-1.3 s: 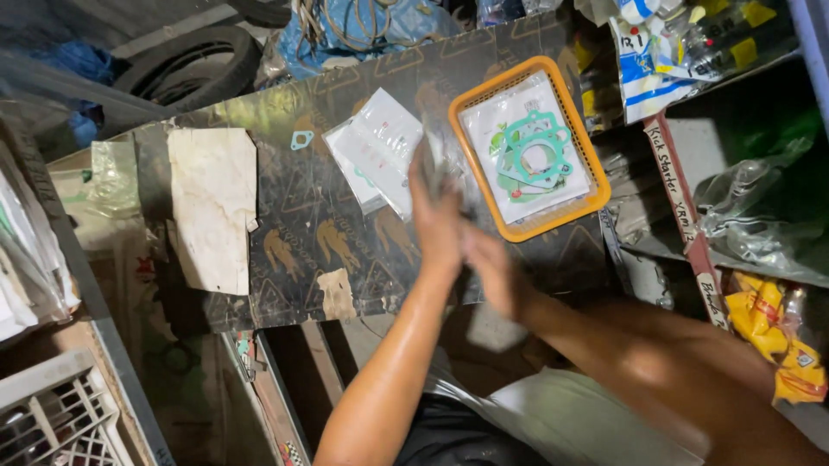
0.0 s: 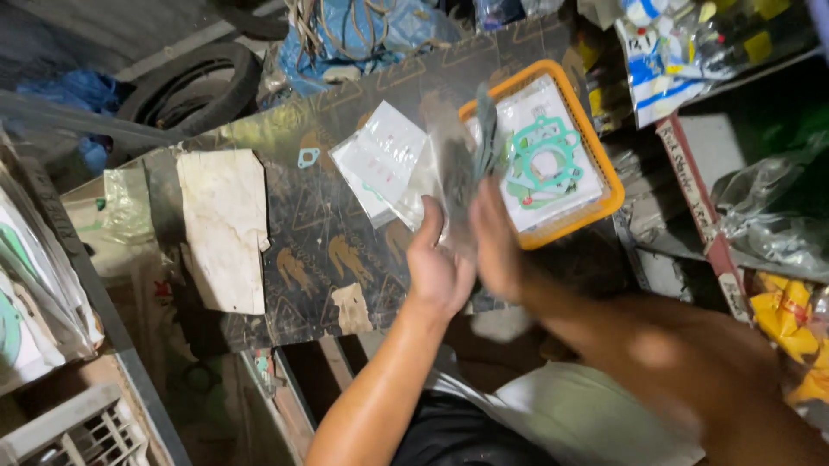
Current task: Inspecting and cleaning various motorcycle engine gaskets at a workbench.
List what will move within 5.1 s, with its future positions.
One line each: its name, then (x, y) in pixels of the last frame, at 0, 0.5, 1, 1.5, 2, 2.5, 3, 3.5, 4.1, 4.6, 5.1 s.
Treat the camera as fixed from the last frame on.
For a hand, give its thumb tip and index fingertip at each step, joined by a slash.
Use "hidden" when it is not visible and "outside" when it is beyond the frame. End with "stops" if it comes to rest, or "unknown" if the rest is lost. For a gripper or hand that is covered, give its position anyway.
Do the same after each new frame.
clear plastic packet with dark gasket: (447, 181) (443, 221) (471, 243) (481, 269) (457, 252) (471, 254) (432, 208) (448, 218) (448, 225) (431, 211) (433, 184)
grey-green wiping cloth: (484, 142) (451, 191) (459, 181) (437, 214) (444, 198) (468, 197) (450, 169) (448, 180) (447, 173) (501, 188) (446, 229)
left hand: (414, 189)/(459, 173) (433, 198)/(455, 186) (475, 210)/(497, 221) (463, 209)/(478, 214) (430, 197)/(461, 207) (437, 198)/(492, 196) (375, 188)/(428, 158) (435, 178)/(466, 183) (434, 197)/(453, 199) (385, 186)/(376, 174) (460, 208)/(420, 148)
right hand: (470, 207)/(477, 173) (475, 232)/(479, 202) (492, 220)/(476, 198) (493, 234)/(458, 191) (464, 267)/(451, 205) (469, 201)/(455, 190) (443, 229)/(437, 175) (456, 259)/(443, 203) (454, 248)/(449, 187) (465, 202)/(480, 178) (447, 268)/(430, 252)

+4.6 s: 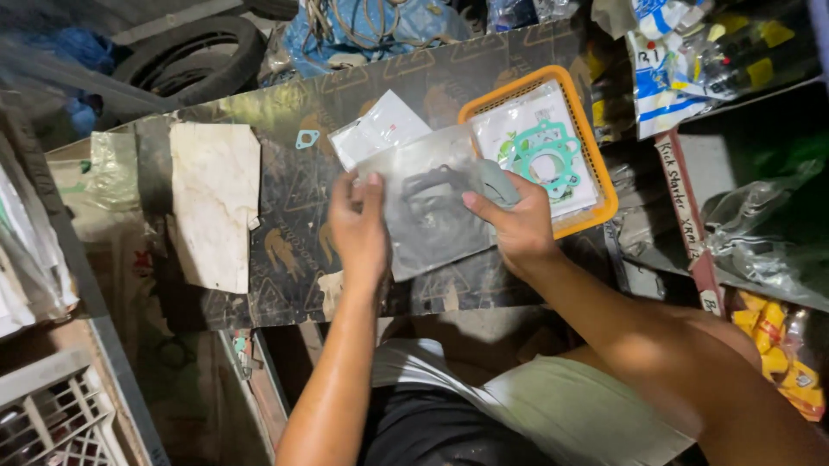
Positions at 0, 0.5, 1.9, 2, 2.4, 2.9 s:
clear plastic packet with dark gasket: (425, 203) (429, 176) (453, 259) (441, 246) (437, 204) (426, 200)
grey-green wiping cloth: (496, 185) (440, 221) (457, 168) (450, 182) (407, 215) (410, 229)
left hand: (381, 175)/(373, 162) (455, 200)/(419, 139) (437, 216)/(453, 228) (432, 207)/(446, 219) (381, 184)/(396, 184) (376, 188)/(416, 162)
right hand: (460, 196)/(476, 174) (438, 260)/(421, 243) (432, 220)/(449, 176) (430, 244)/(438, 203) (404, 278)/(403, 233) (431, 264)/(409, 248)

